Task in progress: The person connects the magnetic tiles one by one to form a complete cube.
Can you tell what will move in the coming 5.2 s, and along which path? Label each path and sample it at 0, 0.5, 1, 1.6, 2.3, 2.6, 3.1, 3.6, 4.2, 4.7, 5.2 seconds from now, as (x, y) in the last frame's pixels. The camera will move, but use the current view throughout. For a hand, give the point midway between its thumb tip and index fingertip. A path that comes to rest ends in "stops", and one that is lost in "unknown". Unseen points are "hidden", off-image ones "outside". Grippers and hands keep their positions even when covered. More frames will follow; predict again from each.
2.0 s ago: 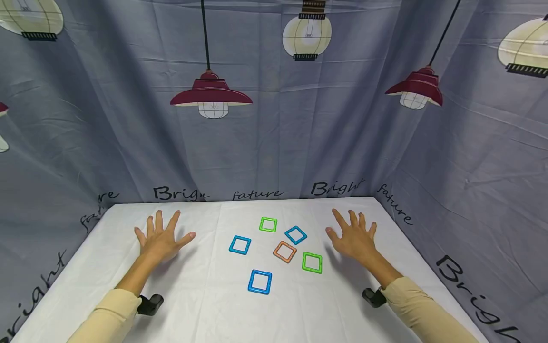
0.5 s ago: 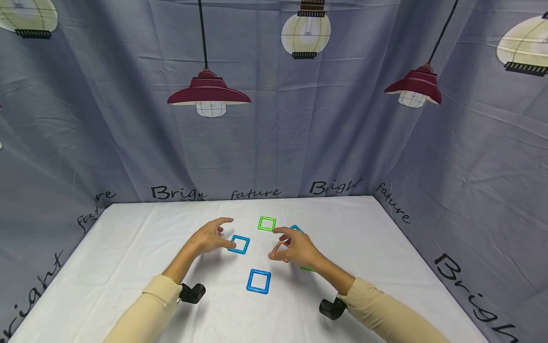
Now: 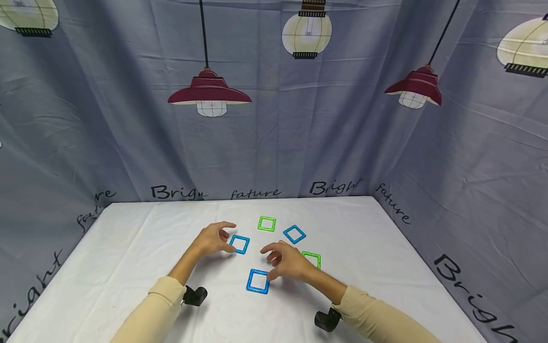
blue square magnetic tile: (239, 245) (239, 245) (238, 247) (234, 258) (235, 263) (235, 263) (237, 261) (241, 259) stops
blue square magnetic tile: (259, 281) (259, 281) (259, 278) (259, 268) (255, 263) stops
left hand: (242, 239) (242, 243) (241, 247) (237, 261) (239, 265) (239, 264) (241, 259) (245, 253) stops
right hand: (270, 267) (267, 283) (268, 280) (268, 270) (265, 266) (265, 266) (265, 266) (265, 266) (264, 266) (265, 266) (271, 254)

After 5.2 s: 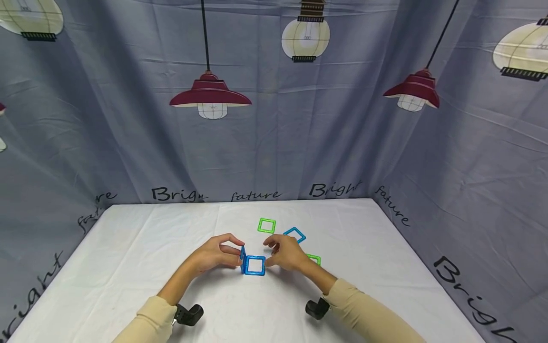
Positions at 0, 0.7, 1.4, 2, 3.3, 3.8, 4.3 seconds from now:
orange square magnetic tile: (285, 250) (283, 252) (274, 249) (261, 246) (256, 247) stops
right hand: (271, 255) (293, 252) (284, 249) (271, 245) stops

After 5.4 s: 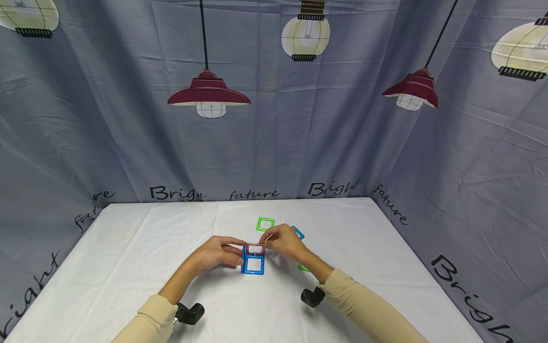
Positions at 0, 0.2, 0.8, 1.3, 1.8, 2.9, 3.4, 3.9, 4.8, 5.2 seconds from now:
green square magnetic tile: (306, 266) (306, 266) (306, 266) (306, 266) (310, 262) (290, 263) (277, 267) (275, 266) stops
right hand: (270, 245) (270, 245) (277, 243) (303, 248) (319, 260) (299, 266) (285, 269) (284, 268) (287, 267) (284, 261)

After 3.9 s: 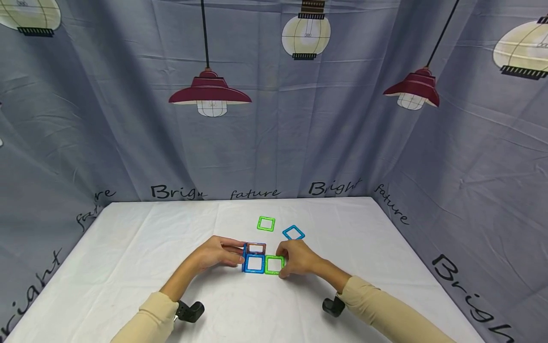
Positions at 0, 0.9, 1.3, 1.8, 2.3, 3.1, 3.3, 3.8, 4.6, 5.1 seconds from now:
blue square magnetic tile: (245, 258) (246, 258) (246, 258) (246, 258) (245, 258) (246, 258) (245, 260) (258, 260) stops
green square magnetic tile: (275, 265) (275, 264) (273, 262) (269, 260) (266, 258) (267, 253) (264, 251) (257, 244) stops
left hand: (251, 253) (252, 253) (251, 253) (252, 254) (252, 253) (250, 254) (247, 256) (253, 265) (260, 251) (257, 251)
right hand: (284, 267) (288, 267) (284, 260) (275, 256) (272, 256) (274, 251) (273, 249) (269, 239) (272, 247) (271, 249)

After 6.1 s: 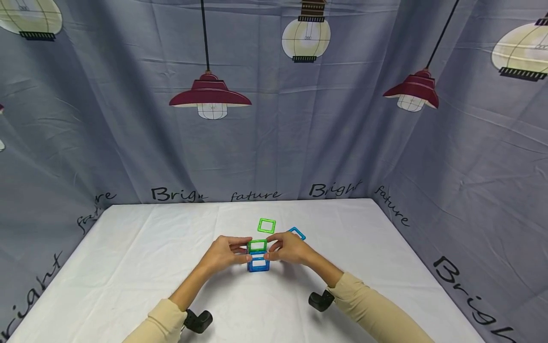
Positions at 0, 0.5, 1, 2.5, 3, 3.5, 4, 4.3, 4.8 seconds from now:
blue square magnetic tile: (296, 233) (296, 233) (296, 233) (291, 239) (284, 252) (280, 258) stops
right hand: (271, 250) (277, 244) (297, 233) (301, 242) (293, 254) (289, 260) stops

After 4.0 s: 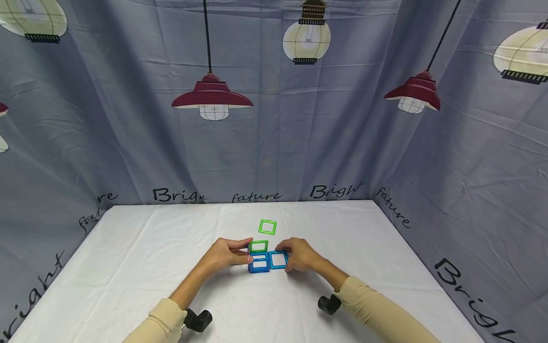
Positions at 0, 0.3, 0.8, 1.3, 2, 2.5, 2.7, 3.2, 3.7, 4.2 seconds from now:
right hand: (288, 261) (289, 261) (288, 260) (287, 254) (279, 251) (276, 251) (276, 252) (281, 235) (279, 223) (277, 226)

